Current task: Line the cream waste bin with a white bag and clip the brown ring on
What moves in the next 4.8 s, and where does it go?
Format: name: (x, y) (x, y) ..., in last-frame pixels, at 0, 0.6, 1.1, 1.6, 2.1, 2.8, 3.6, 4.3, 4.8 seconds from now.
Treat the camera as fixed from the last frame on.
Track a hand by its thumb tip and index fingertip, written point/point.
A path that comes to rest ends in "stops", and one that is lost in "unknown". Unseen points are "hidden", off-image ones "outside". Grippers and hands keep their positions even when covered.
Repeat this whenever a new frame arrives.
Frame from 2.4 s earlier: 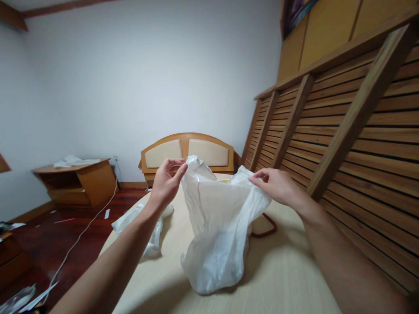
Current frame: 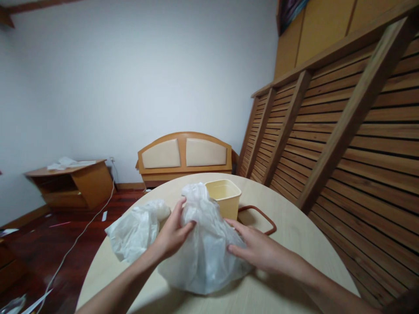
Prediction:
white plastic bag with crumpled paper: (204, 242) (221, 230) (220, 157) (212, 145) (222, 160) (216, 182) (221, 169) (233, 211) (221, 191)
left hand: (197, 219)/(193, 201) (208, 210)/(204, 194) (203, 171)/(190, 160) (203, 158)/(184, 146) (211, 170)/(209, 174) (220, 190)/(215, 198) (204, 174)/(187, 155) (214, 197)/(210, 186) (202, 188)/(205, 185)
right hand: (227, 247)/(220, 227) (217, 209)/(215, 183) (223, 136)/(220, 131) (214, 141)/(217, 132) (224, 150)/(223, 143) (223, 193)/(220, 192) (241, 160)/(244, 157) (241, 195)/(242, 194) (237, 174)/(239, 170)

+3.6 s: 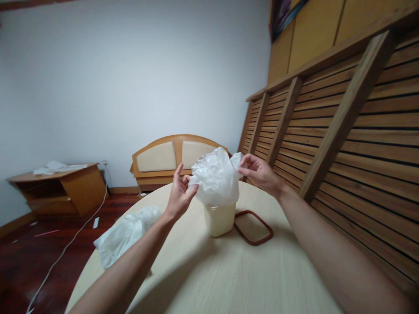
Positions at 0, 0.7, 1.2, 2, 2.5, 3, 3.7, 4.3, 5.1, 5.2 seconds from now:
white plastic bag with crumpled paper: (217, 179) (230, 224) (217, 198) (218, 212) (218, 221) (216, 227) (209, 248) stops
cream waste bin: (220, 218) (220, 218) (220, 218) (220, 218) (220, 218) (215, 217) (205, 231) stops
left hand: (200, 184)/(182, 163) (209, 208)/(206, 196) (198, 196)/(201, 193) (204, 218)/(196, 203) (190, 236)/(194, 222) (200, 208)/(206, 199) (190, 210)/(186, 204) (188, 214)/(185, 215) (191, 228)/(195, 216) (191, 228)/(195, 220)
right hand: (237, 170)/(240, 166) (238, 206)/(239, 205) (233, 181)/(235, 176) (238, 224)/(235, 209) (239, 234)/(249, 239) (224, 226)/(231, 195) (221, 212)/(218, 212) unknown

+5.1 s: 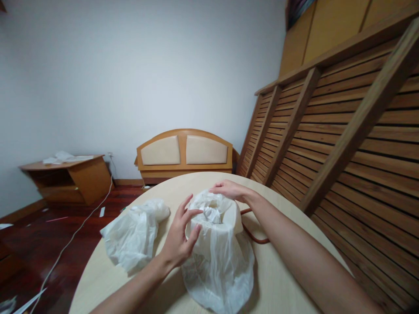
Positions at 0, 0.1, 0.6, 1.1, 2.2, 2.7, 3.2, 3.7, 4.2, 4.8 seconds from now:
white plastic bag with crumpled paper: (216, 246) (216, 246) (217, 246) (216, 244) (219, 247) (219, 247) (219, 246) (218, 248) (213, 236) (215, 234)
left hand: (201, 225)/(204, 212) (200, 225)/(204, 216) (192, 212)/(195, 204) (195, 222)/(196, 221) (188, 234)/(189, 237) (194, 229)/(193, 219) (193, 221)/(196, 221) (193, 226)/(197, 225) (207, 237)/(189, 204) (206, 227)/(181, 195)
right hand: (207, 191)/(210, 198) (209, 187)/(211, 195) (205, 186)/(204, 190) (191, 192)/(192, 193) (192, 193)/(192, 196) (207, 202)/(204, 199) unknown

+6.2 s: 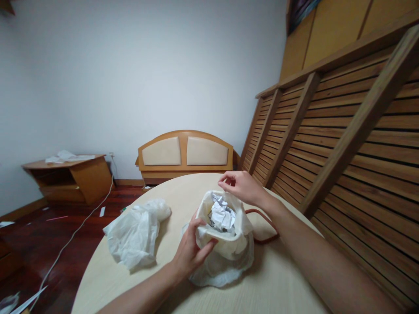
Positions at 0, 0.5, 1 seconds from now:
right hand: (219, 184)/(219, 185) (216, 200)/(215, 197) (221, 195)/(221, 197)

